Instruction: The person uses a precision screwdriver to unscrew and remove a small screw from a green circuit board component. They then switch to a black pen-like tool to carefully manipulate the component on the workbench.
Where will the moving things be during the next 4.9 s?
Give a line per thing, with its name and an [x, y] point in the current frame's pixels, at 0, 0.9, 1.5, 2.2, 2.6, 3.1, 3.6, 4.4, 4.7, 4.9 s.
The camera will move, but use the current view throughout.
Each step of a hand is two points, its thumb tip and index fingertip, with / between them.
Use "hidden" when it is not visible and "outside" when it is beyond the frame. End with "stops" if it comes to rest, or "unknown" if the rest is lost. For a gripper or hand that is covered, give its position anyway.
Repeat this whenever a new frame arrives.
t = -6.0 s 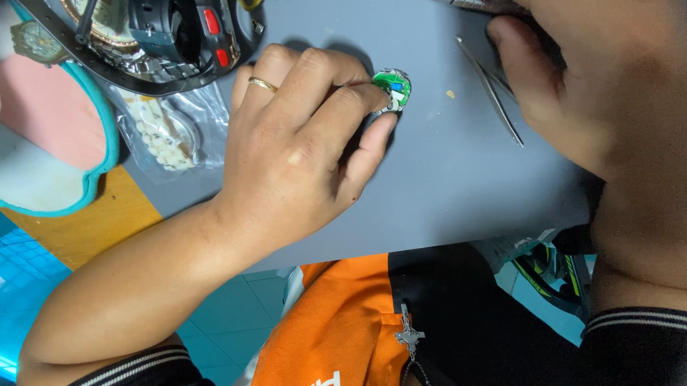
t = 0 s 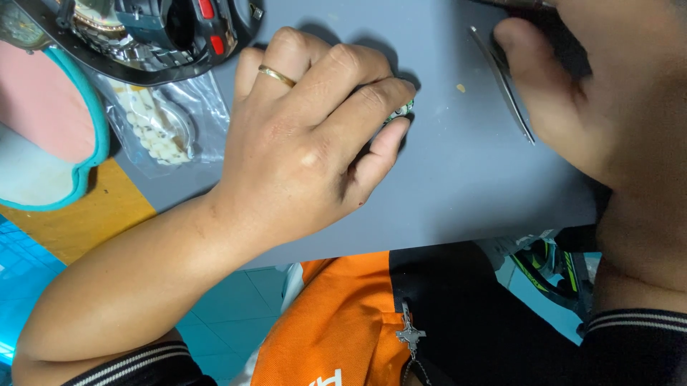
small round green circuit board: [400, 108] [402, 109] [401, 111] [387, 111] [397, 115] stops
silver precision screwdriver with purple band: [515, 3] [515, 3] [515, 3] [532, 17] outside hidden hidden hidden hidden hidden
left hand: [403, 109]/[405, 87] [402, 112]/[404, 88] [398, 117]/[405, 88] [387, 128]/[386, 91] [367, 130]/outside [367, 32]/outside outside outside/[386, 4] [364, 11]/[364, 23] [354, 35]/[384, 77]

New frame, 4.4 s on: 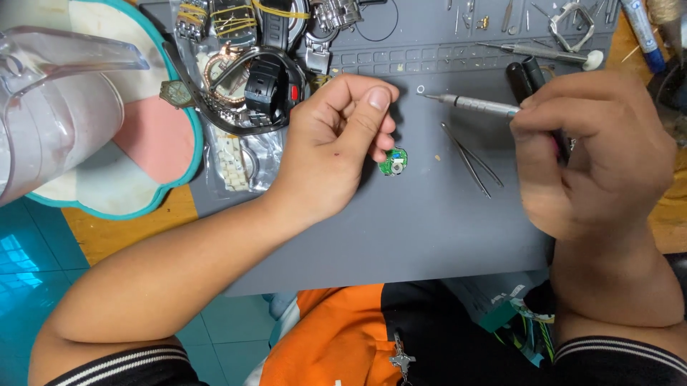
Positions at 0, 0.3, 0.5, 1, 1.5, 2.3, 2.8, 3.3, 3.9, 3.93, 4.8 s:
silver precision screwdriver with purple band: [505, 109] [521, 117] [506, 123] [560, 164] [530, 177] [522, 174] [517, 173] [543, 179] [528, 175] [528, 174] [516, 182]
left hand: [381, 96]/[396, 100] [391, 102]/[388, 107] [387, 110]/[396, 131] [384, 100]/[397, 111] [407, 124]/[430, 120] [413, 122]/[431, 124] [415, 128]/[435, 126] [404, 124]/[411, 132] [409, 125]/[432, 122] [410, 127]/[433, 122] [409, 128]/[436, 126]
right hand: [532, 105]/[522, 123] [525, 115]/[556, 102] [498, 121]/[508, 104] [545, 169]/[538, 160] [506, 177]/[517, 162] [487, 182]/[512, 165] [482, 177]/[513, 160] [521, 182]/[563, 206] [506, 176]/[550, 199] [504, 177]/[548, 198] [489, 188]/[517, 171]

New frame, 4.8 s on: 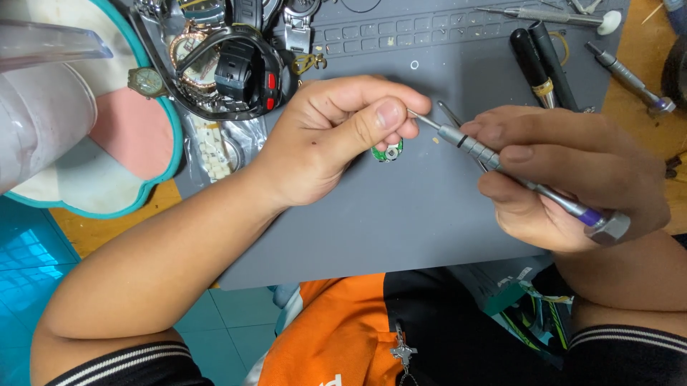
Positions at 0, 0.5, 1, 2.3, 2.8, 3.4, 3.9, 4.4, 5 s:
silver precision screwdriver with purple band: [513, 172] [513, 173] [507, 172] [458, 156] [475, 156] [476, 160] [470, 158] stops
left hand: [394, 112]/[425, 108] [396, 112]/[423, 108] [387, 105]/[426, 97] [383, 171]/[381, 112] [384, 159]/[379, 131] [390, 160]/[385, 121] [390, 156]/[379, 134] [389, 157]/[374, 136] [388, 158]/[373, 135]
right hand: [486, 176]/[516, 157] [483, 180]/[510, 156] [483, 183]/[506, 157] [431, 168]/[458, 163] [433, 164]/[446, 143] [430, 168]/[444, 149] [431, 170]/[443, 151] [429, 177]/[446, 148] [427, 174]/[444, 146]

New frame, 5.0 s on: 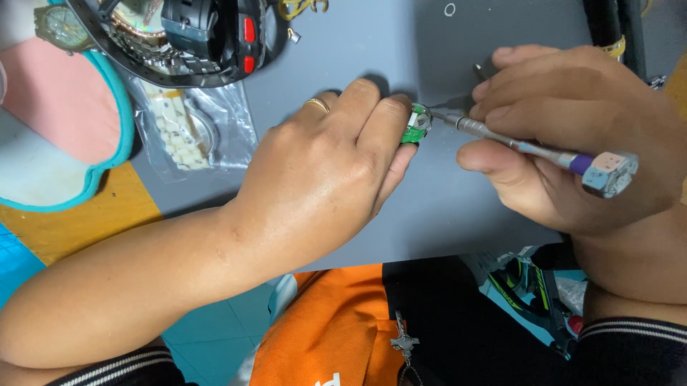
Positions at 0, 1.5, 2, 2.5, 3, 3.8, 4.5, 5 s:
small round green circuit board: [416, 123] [412, 150] [413, 143] [413, 156] [414, 155] [417, 148] [446, 111] [432, 120]
silver precision screwdriver with purple band: [528, 148] [491, 172] [488, 167] [487, 191] [487, 180] [471, 170] [627, 128] [641, 119]
left hand: [409, 141]/[392, 109] [434, 164]/[433, 123] [436, 156]/[434, 140] [441, 167]/[447, 150] [439, 167]/[448, 146] [438, 173]/[433, 148] [417, 164]/[444, 59] [427, 140]/[434, 92]
right hand: [467, 168]/[492, 129] [424, 180]/[453, 155] [453, 167]/[458, 161] [439, 178]/[452, 168] [450, 169]/[465, 168] [417, 176]/[465, 156] [592, 128]/[581, 114] [583, 120]/[653, 94]

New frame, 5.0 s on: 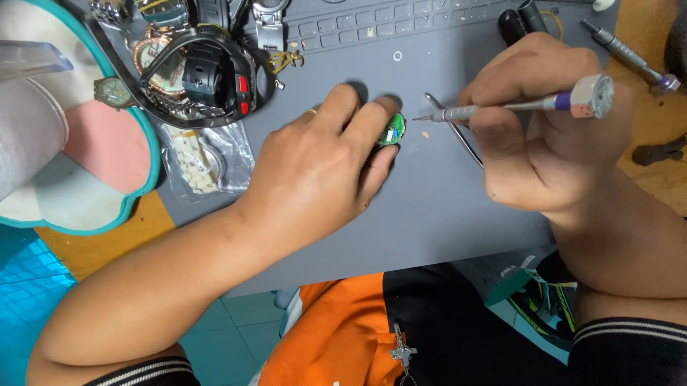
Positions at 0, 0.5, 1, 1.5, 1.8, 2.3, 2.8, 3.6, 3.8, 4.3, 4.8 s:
small round green circuit board: [392, 130] [387, 131] [387, 128] [387, 135] [386, 137] [391, 135] [380, 141] [391, 147] [391, 147] [390, 146] [386, 138]
silver precision screwdriver with purple band: [511, 107] [501, 112] [481, 140] [465, 138] [471, 134] [476, 132] [481, 107] [460, 96] [463, 94] [461, 98] [474, 128]
left hand: [390, 147]/[390, 108] [381, 165]/[376, 114] [379, 147]/[370, 142] [365, 154]/[374, 142] [374, 149]/[372, 143] [371, 154]/[388, 135] [372, 159]/[393, 135] [380, 150]/[390, 124] [381, 150]/[390, 123] [393, 165]/[386, 126] [392, 175]/[390, 144]
right hand: [484, 114]/[500, 87] [481, 120]/[538, 94] [447, 151]/[451, 128] [441, 154]/[429, 145] [445, 144]/[439, 145] [456, 144]/[449, 133] [450, 121]/[452, 114] [447, 90]/[439, 112] [449, 87]/[443, 107] [445, 94]/[444, 114] [443, 130]/[449, 125]

